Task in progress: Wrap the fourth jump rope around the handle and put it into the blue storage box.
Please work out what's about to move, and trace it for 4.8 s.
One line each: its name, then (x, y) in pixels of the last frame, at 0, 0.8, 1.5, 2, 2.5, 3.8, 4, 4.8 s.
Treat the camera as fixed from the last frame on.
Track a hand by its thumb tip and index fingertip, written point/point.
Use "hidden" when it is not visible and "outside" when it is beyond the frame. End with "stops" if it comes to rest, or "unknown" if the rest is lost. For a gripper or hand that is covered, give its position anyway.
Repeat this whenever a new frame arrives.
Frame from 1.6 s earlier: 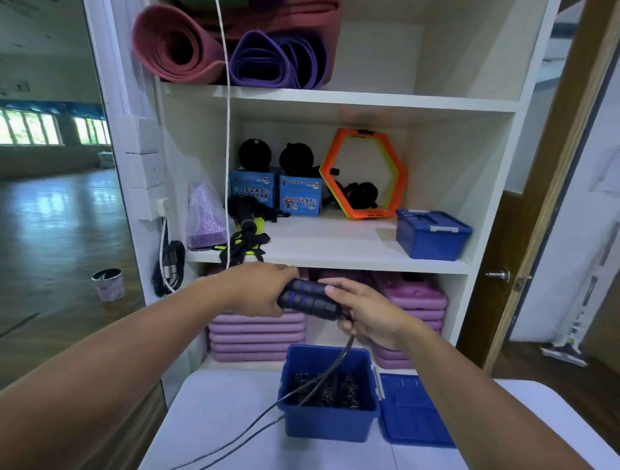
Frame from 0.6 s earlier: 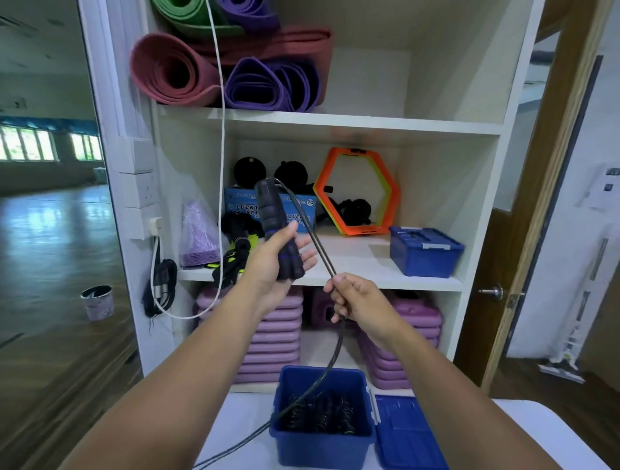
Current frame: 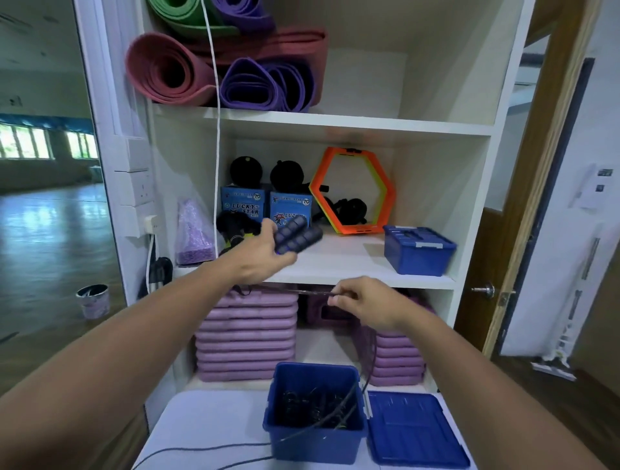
black jump rope with black-and-blue handles: (289, 239) (329, 325) (297, 239) (331, 318) (337, 261) (347, 285) (335, 249) (342, 312)
left hand: (295, 255)/(274, 239) (314, 362)/(327, 305) (298, 263)/(287, 233) (308, 331)/(324, 295) (322, 291)/(323, 249) (329, 313)/(322, 265) (324, 281)/(314, 241) (317, 324)/(330, 290)
right hand: (330, 297)/(330, 305) (343, 269)/(346, 275) (322, 318)/(311, 312) (340, 274)/(343, 276) (344, 287)/(333, 302) (371, 282)/(365, 278) (344, 280)/(335, 296) (351, 272)/(357, 275)

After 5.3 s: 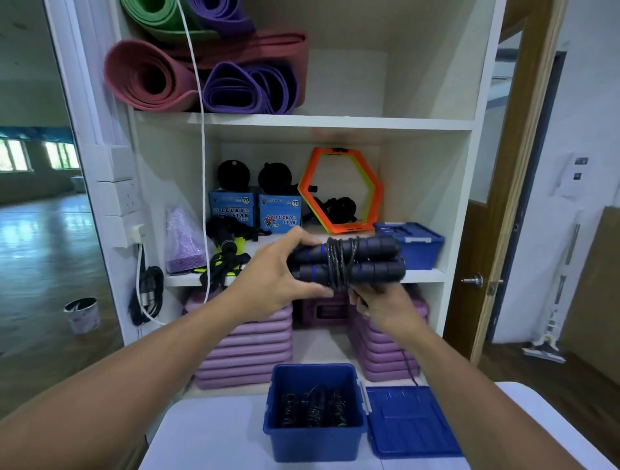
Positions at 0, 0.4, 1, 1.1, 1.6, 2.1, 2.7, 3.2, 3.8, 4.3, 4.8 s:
black jump rope with black-and-blue handles: (341, 264) (312, 231) (346, 323) (348, 315) (310, 239) (295, 270) (336, 322) (317, 252) (314, 281) (293, 272) (298, 278)
left hand: (330, 295)/(319, 253) (309, 256)/(290, 234) (322, 343)/(329, 303) (325, 339)/(328, 295) (307, 266)/(292, 229) (279, 288)/(276, 256) (317, 348)/(323, 299) (314, 268)/(306, 265) (316, 285)/(307, 284) (296, 286)/(303, 282) (306, 292)/(297, 283)
right hand: (352, 284)/(351, 292) (338, 294)/(334, 303) (362, 269)/(361, 278) (364, 273)/(361, 284) (338, 294)/(327, 310) (334, 286)/(339, 294) (332, 270)/(334, 271) (327, 276)/(316, 288) (319, 304)/(322, 313) (325, 311)/(324, 318) (320, 314)/(332, 331)

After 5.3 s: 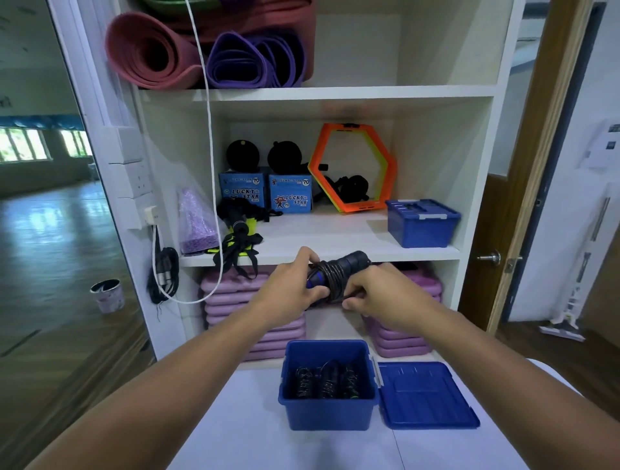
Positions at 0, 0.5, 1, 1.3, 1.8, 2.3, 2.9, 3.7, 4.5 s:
black jump rope with black-and-blue handles: (332, 279) (341, 295) (349, 298) (336, 292) (344, 295) (332, 288) (316, 293) (306, 295) (304, 273)
left hand: (326, 288)/(316, 264) (333, 302)/(334, 274) (333, 301)/(330, 272) (338, 269)/(321, 257) (360, 289)/(345, 267) (349, 289)/(336, 258) (328, 289)/(323, 255) (324, 289)/(320, 254) (317, 249)/(311, 234)
right hand: (344, 301)/(346, 304) (358, 292)/(351, 287) (348, 267)/(353, 268) (340, 252)/(346, 259) (345, 243)/(359, 256) (344, 240)/(355, 254) (331, 247)/(343, 254) (327, 251)/(330, 261) (321, 251)/(310, 255)

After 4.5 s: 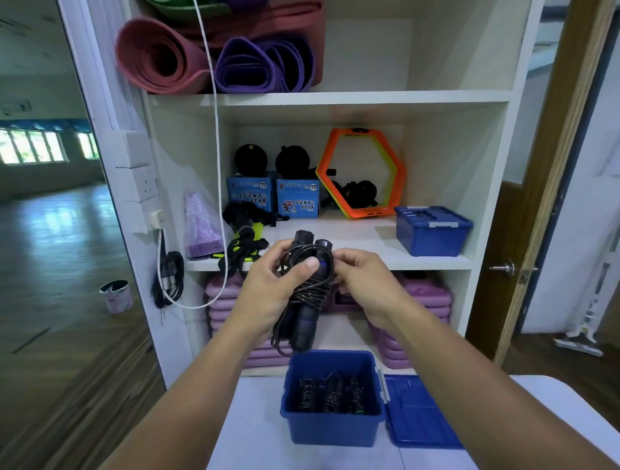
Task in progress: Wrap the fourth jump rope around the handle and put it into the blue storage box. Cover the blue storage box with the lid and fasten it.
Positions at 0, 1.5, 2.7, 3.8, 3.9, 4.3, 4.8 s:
black jump rope with black-and-blue handles: (307, 286) (286, 328) (316, 386) stops
blue storage box lid: (419, 414) (419, 414) (419, 414) (419, 414) (419, 414) (430, 403) (446, 379)
left hand: (322, 261)/(315, 244) (282, 306)/(290, 312) (304, 384)/(304, 385) (410, 360)/(410, 356) (421, 380)/(415, 368) (412, 425)/(399, 406) (423, 382)/(414, 378)
right hand: (326, 261)/(314, 266) (298, 313)/(297, 316) (318, 384)/(321, 387) (448, 386)/(443, 390) (460, 409)/(458, 405) (472, 434)/(467, 424) (504, 384)/(498, 386)

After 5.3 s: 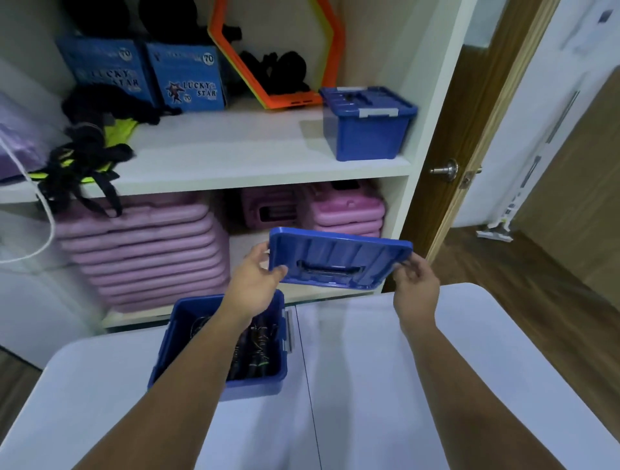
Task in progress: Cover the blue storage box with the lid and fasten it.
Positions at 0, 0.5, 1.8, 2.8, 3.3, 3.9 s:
blue storage box lid: (337, 259) (245, 273) (222, 338) stops
left hand: (285, 264)/(278, 244) (175, 262)/(184, 262) (157, 337)/(165, 330) (163, 333)/(161, 338) (165, 335)/(158, 326) (174, 336)/(161, 339)
right hand: (397, 266)/(401, 253) (317, 261)/(321, 241) (282, 330)/(284, 328) (286, 321)/(282, 330) (281, 328)/(285, 330) (275, 326)/(287, 328)

